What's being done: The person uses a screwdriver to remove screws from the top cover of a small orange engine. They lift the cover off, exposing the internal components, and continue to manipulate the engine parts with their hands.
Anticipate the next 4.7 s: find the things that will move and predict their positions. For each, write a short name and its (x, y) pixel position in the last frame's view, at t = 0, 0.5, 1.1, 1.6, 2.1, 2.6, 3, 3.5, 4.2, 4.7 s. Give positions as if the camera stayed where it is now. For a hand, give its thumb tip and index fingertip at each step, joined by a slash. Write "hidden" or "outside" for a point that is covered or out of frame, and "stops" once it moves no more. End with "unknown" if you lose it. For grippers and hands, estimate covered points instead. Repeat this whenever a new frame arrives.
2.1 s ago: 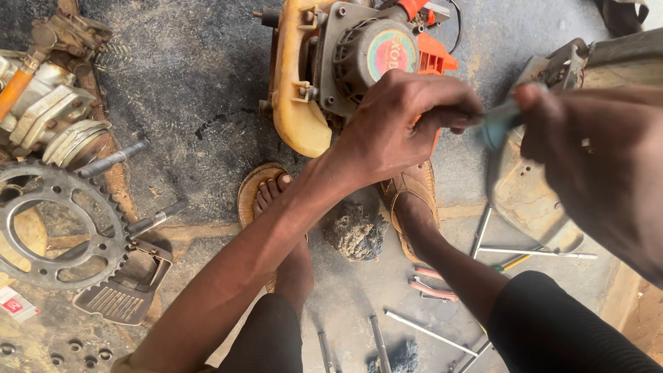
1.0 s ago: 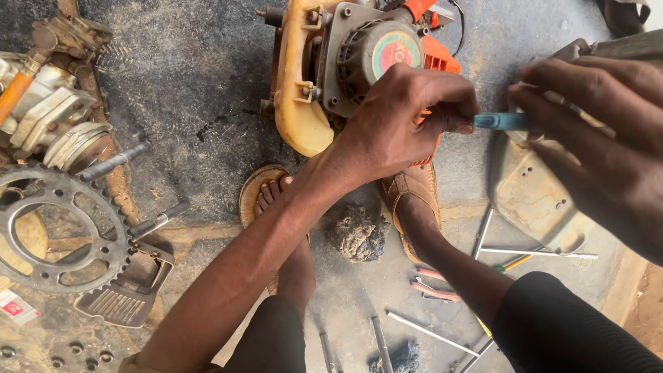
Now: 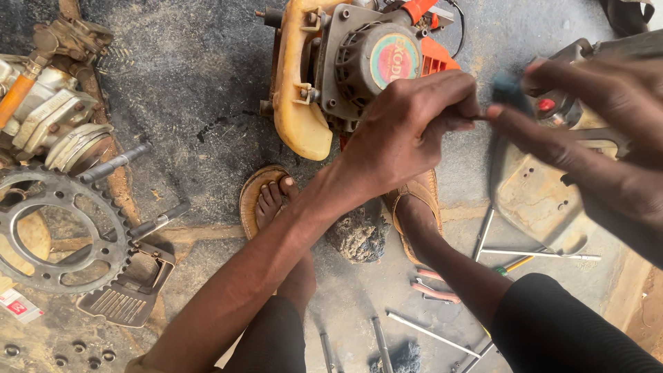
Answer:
teal T-handle screwdriver: (504, 107) (509, 110) (500, 113) (487, 118) (479, 133) (488, 118) (492, 125) (486, 114) (502, 118) (500, 116)
left hand: (449, 112)/(463, 110) (472, 141)/(481, 112) (451, 115)/(455, 118) (451, 129)/(450, 91) (415, 70)/(420, 43) (408, 62)/(413, 33) (410, 62)/(418, 33) (411, 64)/(418, 34) (413, 66)/(421, 31) (411, 64)/(416, 29)
right hand: (543, 142)/(506, 105) (520, 154)/(526, 145) (536, 163)/(486, 120) (490, 119)/(496, 111) (528, 161)/(478, 137) (476, 143)/(483, 101) (505, 166)/(469, 110) (486, 102)/(460, 67) (498, 159)/(495, 91) (487, 108)/(483, 70)

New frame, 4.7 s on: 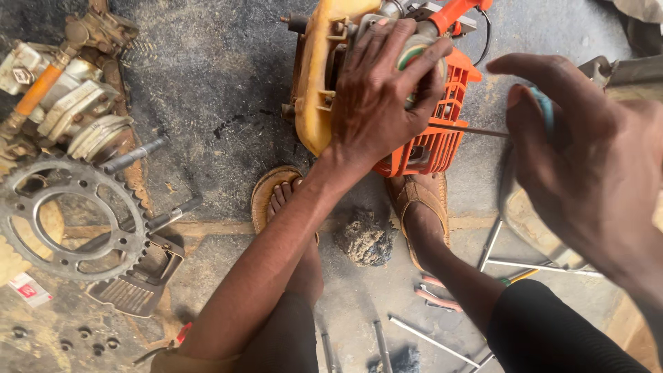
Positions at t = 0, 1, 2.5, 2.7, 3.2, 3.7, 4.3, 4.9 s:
teal T-handle screwdriver: (526, 130) (478, 125) (504, 139) (512, 147) (530, 132) (502, 142) (457, 139) (492, 133)
left hand: (437, 72)/(444, 36) (428, 70)/(442, 34) (454, 97)/(452, 39) (453, 103)/(454, 39) (446, 102)/(453, 43) (455, 100)/(450, 41) (445, 104)/(448, 42) (452, 97)/(449, 38)
right hand: (514, 121)/(511, 83) (480, 112)/(478, 80) (547, 83)/(545, 90) (468, 178)/(480, 119) (523, 189)/(496, 124) (500, 184)/(506, 133) (464, 158)/(460, 141) (528, 79)/(531, 84)

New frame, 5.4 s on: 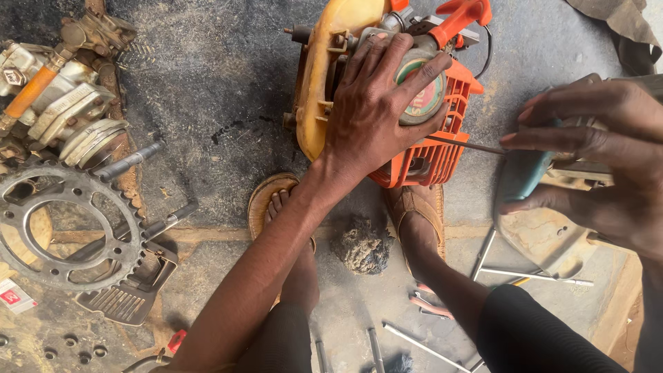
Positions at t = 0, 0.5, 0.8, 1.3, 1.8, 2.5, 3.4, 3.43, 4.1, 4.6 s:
teal T-handle screwdriver: (518, 156) (491, 148) (495, 161) (519, 166) (533, 150) (529, 154) (503, 154) (501, 156) (574, 130) (600, 81)
left hand: (446, 109)/(449, 55) (448, 111)/(446, 57) (451, 127)/(461, 63) (453, 117)/(455, 61) (450, 119)/(456, 60) (453, 114)/(453, 58) (449, 120)/(455, 61) (451, 120)/(456, 61) (434, 120)/(457, 61) (439, 113)/(445, 64)
right hand: (506, 216)/(507, 142) (512, 117)/(517, 117) (492, 143)/(477, 134) (559, 98)/(569, 91) (530, 166)/(530, 125) (539, 196)/(543, 134) (510, 137)/(485, 115) (510, 134)/(485, 113) (554, 149)/(586, 128) (595, 101)/(615, 70)

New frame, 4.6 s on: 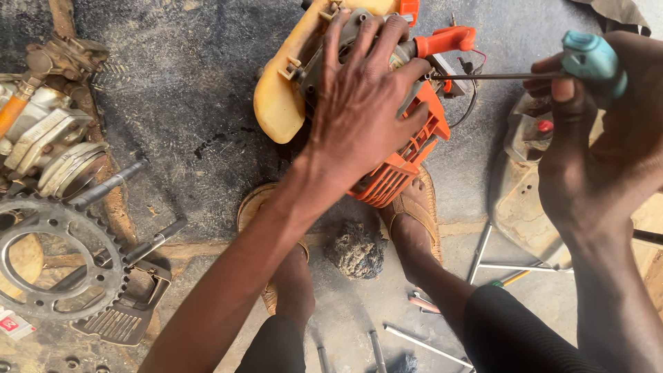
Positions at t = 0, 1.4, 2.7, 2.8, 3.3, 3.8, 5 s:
teal T-handle screwdriver: (570, 73) (478, 61) (488, 55) (510, 51) (531, 79) (511, 51) (535, 83)
left hand: (419, 113)/(419, 64) (503, 61)/(500, 36) (468, 55)/(476, 33) (460, 59)/(483, 42) (509, 93)/(500, 68) (474, 56)/(498, 56) (480, 85)/(503, 78)
right hand: (566, 93)/(583, 61) (516, 65)/(534, 79) (590, 70)/(581, 85) (587, 78)/(582, 75) (536, 72)/(551, 115) (564, 77)/(546, 31) (526, 104)/(562, 91)

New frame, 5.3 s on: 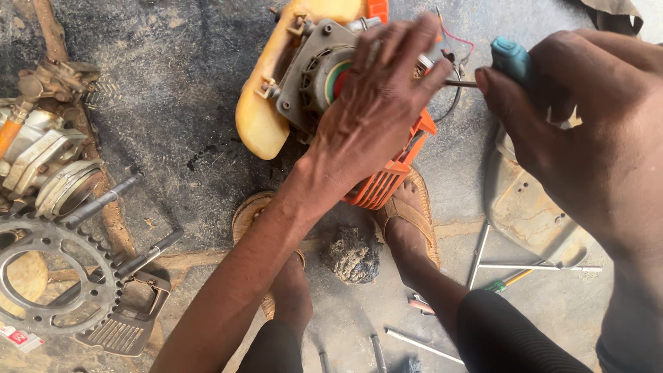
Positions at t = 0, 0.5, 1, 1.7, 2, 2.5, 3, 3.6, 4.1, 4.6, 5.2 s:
teal T-handle screwdriver: (502, 75) (625, 69) (486, 104) (428, 154) (421, 156) (415, 133) (411, 130) (408, 132) (416, 127) (419, 127) (423, 131)
small orange engine with yellow fuel tank: (338, 106) (338, 99) (338, 110) (334, 120) (333, 118) (334, 114) (330, 114) (330, 111) (337, 104) stops
left hand: (410, 82)/(437, 55) (392, 72)/(381, 58) (391, 90)/(386, 80) (392, 116)/(384, 107) (394, 121)/(388, 106) (396, 119)/(389, 105) (393, 115)/(384, 105) (393, 117)/(385, 103) (378, 172)/(388, 144) (378, 164)/(390, 140) (377, 156)/(390, 135)
right hand: (490, 85)/(533, 102) (567, 75)/(585, 66) (457, 98)/(454, 69) (379, 171)/(389, 132) (377, 169)/(387, 137) (382, 160)/(386, 137) (381, 163)/(386, 131) (393, 158)/(384, 129) (389, 146)/(390, 127) (388, 150)/(393, 121) (392, 147)/(394, 119)

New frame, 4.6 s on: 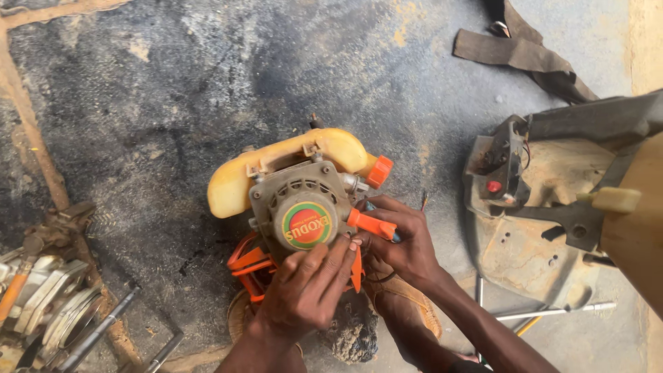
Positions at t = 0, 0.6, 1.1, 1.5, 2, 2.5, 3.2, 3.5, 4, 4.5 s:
teal T-handle screwdriver: (379, 217) (383, 221) (411, 226) (434, 226) (432, 230) (435, 231) (438, 247) (409, 251) (400, 215) (378, 237)
small orange engine with yellow fuel tank: (299, 214) (298, 213) (297, 212) (295, 210) (298, 210) (297, 209) (295, 207) (298, 208) (296, 209) (284, 217)
left hand: (342, 267)/(349, 244) (342, 256)/(349, 236) (341, 251)/(350, 234) (362, 250)/(359, 231) (352, 248)/(353, 229) (352, 244)/(347, 229) (348, 233)/(343, 227) (346, 238)/(347, 226) (354, 231)/(349, 224) (368, 241)/(361, 231)
right hand: (355, 241)/(355, 215) (356, 241)/(355, 213) (392, 229)/(399, 210) (413, 230)/(422, 213) (412, 232)/(417, 217) (415, 235)/(421, 218) (427, 255)/(439, 239) (401, 253)/(415, 235) (370, 228)/(389, 203) (357, 249)/(361, 227)

